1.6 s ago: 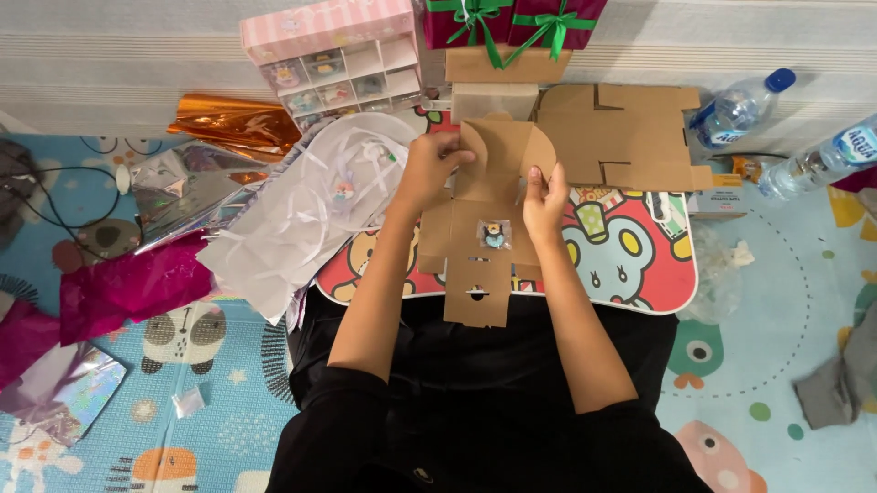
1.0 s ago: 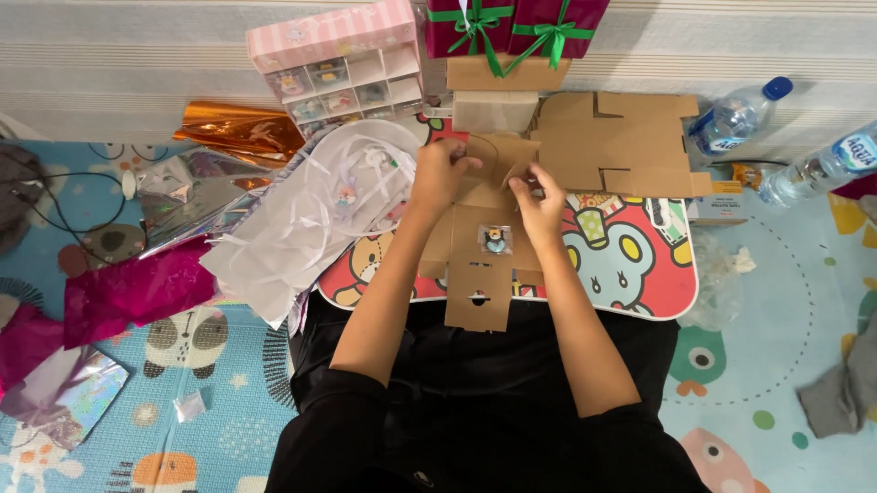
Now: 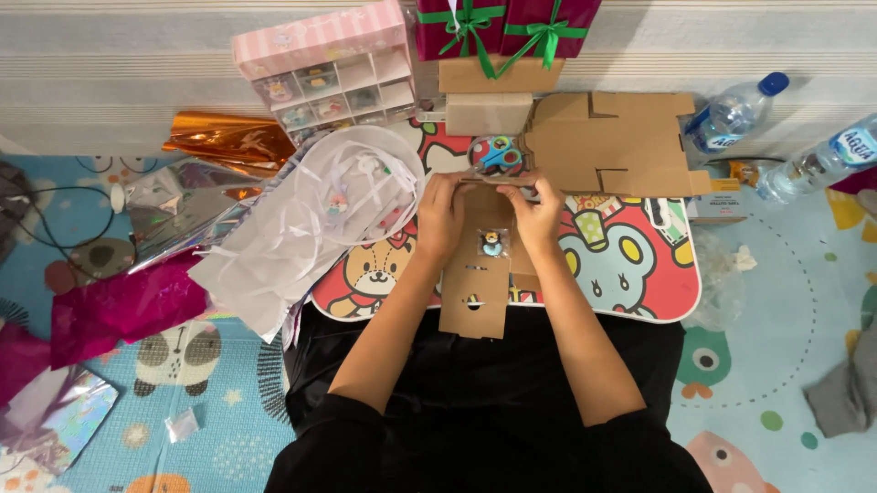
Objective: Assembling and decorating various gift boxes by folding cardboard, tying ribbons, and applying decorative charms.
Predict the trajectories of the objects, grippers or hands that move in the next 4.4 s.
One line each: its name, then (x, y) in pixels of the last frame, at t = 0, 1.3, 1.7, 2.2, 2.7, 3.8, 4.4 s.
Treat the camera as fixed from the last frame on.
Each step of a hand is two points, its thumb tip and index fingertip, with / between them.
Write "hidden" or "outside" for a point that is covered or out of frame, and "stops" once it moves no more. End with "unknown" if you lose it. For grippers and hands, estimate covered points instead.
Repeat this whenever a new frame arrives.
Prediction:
left hand: (470, 180)/(469, 178) (480, 182)/(459, 169) (483, 182)/(456, 162) (483, 184)/(458, 164) stops
right hand: (491, 186)/(515, 186) (515, 172)/(514, 188) (513, 223)/(512, 218) (515, 235)/(516, 219) (520, 292)/(519, 227) (518, 272)/(520, 224) (519, 266)/(520, 227)

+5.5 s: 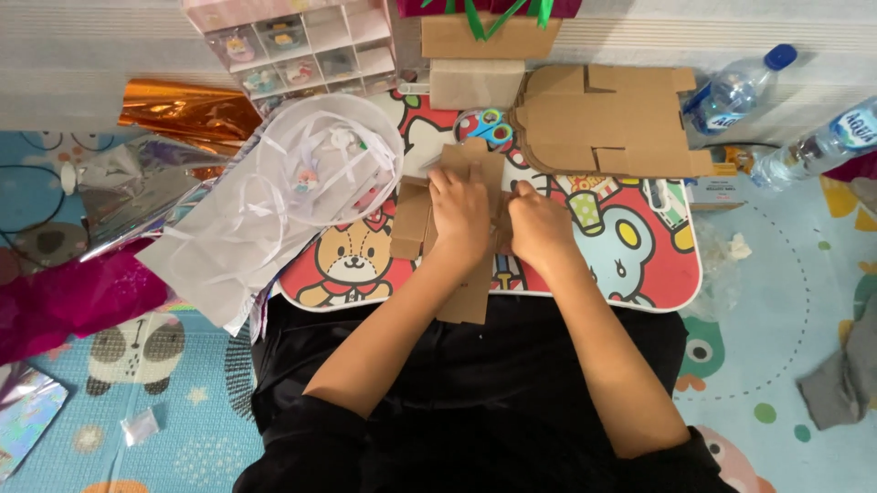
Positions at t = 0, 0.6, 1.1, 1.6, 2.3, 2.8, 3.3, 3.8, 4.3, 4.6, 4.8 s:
left hand: (468, 188)/(473, 166) (472, 176)/(469, 184) (473, 187)/(477, 187) (448, 206)/(468, 158) (419, 225)/(425, 195) (405, 283)/(416, 246) (415, 251)/(412, 214) (418, 235)/(414, 193) (425, 219)/(427, 204) (430, 221)/(428, 201) (433, 224)/(427, 193)
right hand: (520, 239)/(518, 216) (513, 253)/(515, 220) (513, 255)/(515, 218) (508, 250)/(510, 203) (506, 255)/(510, 208) (510, 261)/(510, 211) (520, 262)/(512, 214) (525, 260)/(520, 212) (529, 254)/(519, 211) (520, 255)/(514, 204) (517, 259)/(514, 214)

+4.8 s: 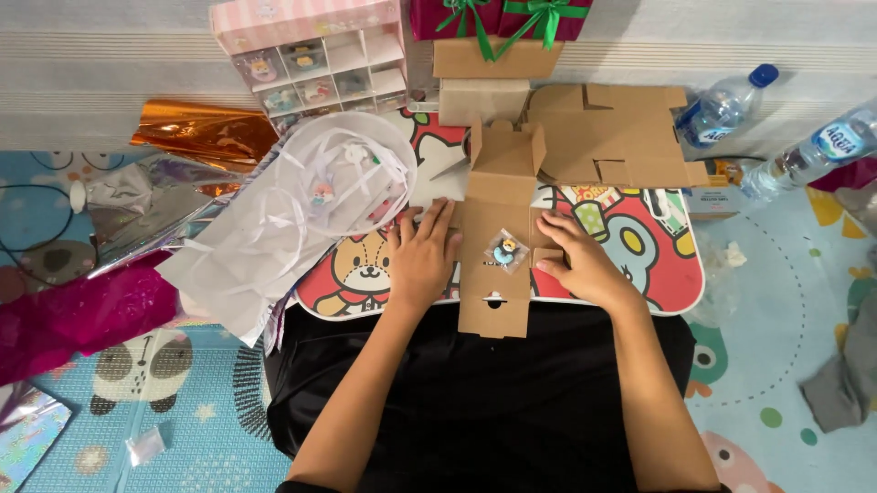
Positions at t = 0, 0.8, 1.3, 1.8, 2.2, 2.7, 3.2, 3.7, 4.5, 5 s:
small brown folding cardboard box: (497, 234) (500, 232) (499, 230) (504, 218) (504, 213) (503, 209) (489, 204) stops
left hand: (459, 233)/(451, 203) (461, 233)/(454, 206) (459, 233)/(454, 204) (461, 233)/(456, 204) (461, 233)/(456, 204) (462, 233)/(458, 204) (481, 246)/(471, 205) (487, 246)/(477, 224) (487, 249)/(484, 245) (488, 250)/(486, 249)
right hand: (540, 265)/(535, 223) (524, 264)/(519, 243) (523, 357)/(496, 296) (527, 269)/(524, 232) (520, 241)/(546, 195) (512, 247)/(517, 231) (498, 245)/(503, 224) (503, 254)/(505, 222) (499, 248)/(501, 245) (514, 232)/(506, 239)

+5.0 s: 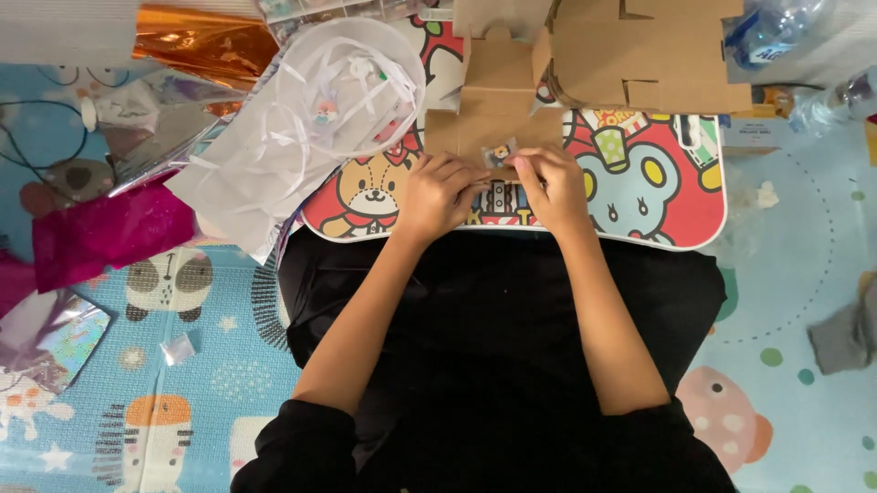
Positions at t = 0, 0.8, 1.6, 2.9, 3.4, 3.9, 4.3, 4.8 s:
small brown folding cardboard box: (493, 131) (488, 138) (493, 137) (500, 133) (509, 136) (510, 123) stops
blue charm in clear packet: (500, 156) (507, 152) (525, 132) stops
left hand: (488, 178)/(486, 176) (487, 168)/(477, 168) (485, 170)/(472, 184) (445, 171)/(469, 148) (460, 175)/(493, 146) (474, 128)/(498, 107) (473, 137)/(501, 87) (491, 120)/(499, 91)
right hand: (518, 158)/(509, 167) (520, 153)/(514, 165) (532, 152)/(527, 132) (547, 155)/(567, 136) (543, 154)/(550, 119) (556, 151)/(549, 110) (547, 148)/(544, 107) (523, 223)/(505, 143)

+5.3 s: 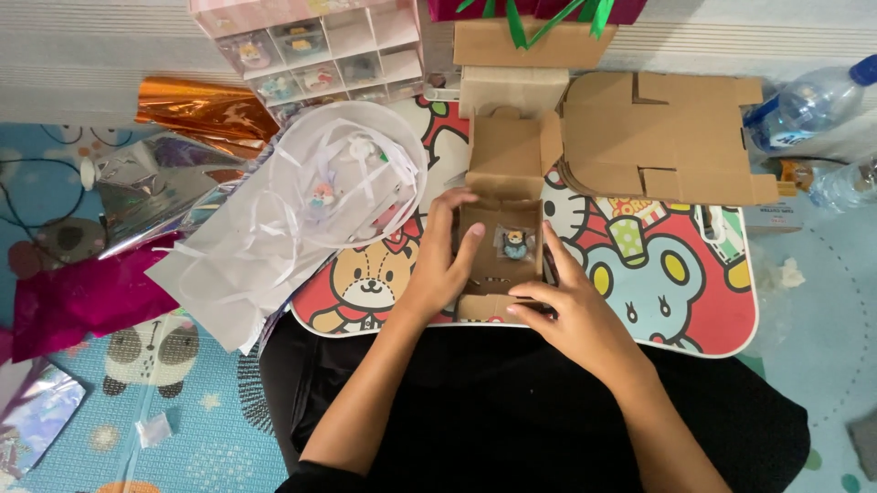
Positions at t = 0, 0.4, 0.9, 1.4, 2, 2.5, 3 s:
small brown folding cardboard box: (503, 233) (502, 224) (500, 230) (502, 232) (506, 225) (514, 217) (512, 218)
left hand: (478, 224)/(477, 193) (447, 209)/(487, 186) (467, 228)/(481, 186) (467, 230)/(486, 193) (460, 225)/(483, 196) stops
right hand: (511, 309)/(510, 296) (519, 269)/(528, 255) (521, 282)/(525, 236) (575, 307)/(562, 250) (546, 302)/(552, 283) (544, 258)/(558, 251) (543, 250)/(556, 233)

